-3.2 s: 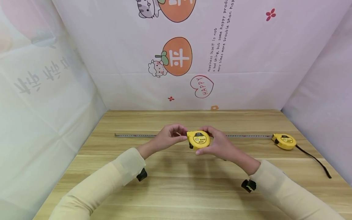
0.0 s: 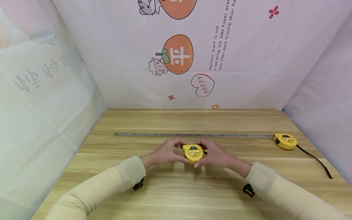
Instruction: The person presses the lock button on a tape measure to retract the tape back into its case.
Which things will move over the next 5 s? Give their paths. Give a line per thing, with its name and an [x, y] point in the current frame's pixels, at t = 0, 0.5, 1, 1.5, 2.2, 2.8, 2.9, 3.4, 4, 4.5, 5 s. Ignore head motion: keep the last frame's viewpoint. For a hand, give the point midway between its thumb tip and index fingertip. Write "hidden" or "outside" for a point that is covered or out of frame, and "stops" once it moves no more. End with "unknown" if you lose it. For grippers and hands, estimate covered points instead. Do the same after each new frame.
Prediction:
yellow tape measure with black strap: [194, 153] [192, 156] [192, 157] [191, 159] [191, 160] stops
left hand: [192, 154] [191, 157] [190, 158] [190, 160] [190, 162] [190, 161] [190, 161] [190, 161] [190, 159] [187, 155] [176, 147]
right hand: [196, 156] [195, 158] [195, 160] [194, 161] [193, 162] [194, 163] [194, 163] [193, 162] [194, 160] [197, 154] [209, 143]

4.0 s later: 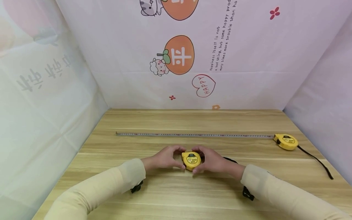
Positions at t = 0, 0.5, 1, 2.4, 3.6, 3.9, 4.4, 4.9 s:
left hand: [190, 159] [188, 155] [177, 147] [131, 127] [121, 132] stops
right hand: [195, 160] [198, 154] [210, 143] [270, 127] [285, 137] [285, 139] [282, 141] [283, 142]

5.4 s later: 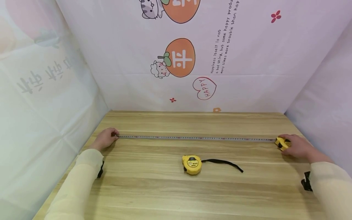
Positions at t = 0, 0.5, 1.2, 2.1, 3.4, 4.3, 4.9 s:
yellow tape measure with extended blade: [284, 144] [284, 144] [286, 142] [291, 132] [299, 125] stops
left hand: [122, 136] [121, 136] [120, 134] [114, 129] [108, 121] stops
right hand: [284, 145] [283, 144] [284, 143] [289, 132] [295, 126] [293, 130] [293, 130]

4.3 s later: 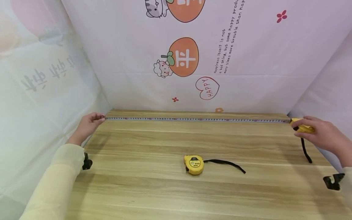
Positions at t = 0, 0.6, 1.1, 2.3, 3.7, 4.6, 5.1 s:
yellow tape measure with extended blade: [303, 126] [302, 125] [302, 128] [298, 130] [293, 127] stops
left hand: [108, 117] [109, 117] [110, 117] [112, 120] [115, 119] [118, 119] [119, 118]
right hand: [297, 131] [297, 131] [298, 127] [295, 132] [289, 128] [289, 127] [287, 126]

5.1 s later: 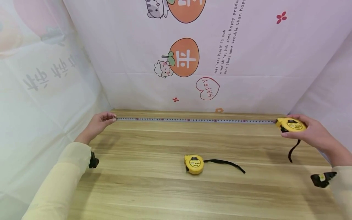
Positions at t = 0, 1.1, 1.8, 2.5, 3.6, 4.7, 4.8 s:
yellow tape measure with extended blade: [291, 125] [286, 126] [280, 126] [276, 127] [270, 125] [266, 125] [266, 125]
left hand: [119, 118] [122, 118] [125, 117] [125, 117] [129, 117] [132, 117] [132, 117]
right hand: [287, 126] [284, 125] [283, 126] [278, 129] [273, 126] [269, 126] [268, 126]

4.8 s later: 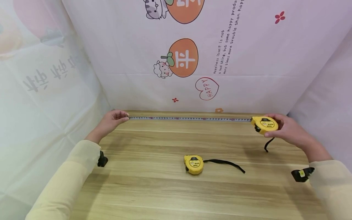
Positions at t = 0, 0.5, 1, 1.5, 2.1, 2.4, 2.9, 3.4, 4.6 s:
yellow tape measure with extended blade: [265, 125] [265, 125] [264, 124] [263, 124] [262, 124] [261, 124] [260, 124] [259, 124] [256, 125]
left hand: [132, 118] [134, 118] [136, 118] [137, 118] [139, 118] [140, 118] [142, 117] [142, 118] [147, 119]
right hand: [268, 126] [268, 126] [266, 125] [266, 125] [264, 126] [263, 126] [262, 125] [261, 125] [258, 126]

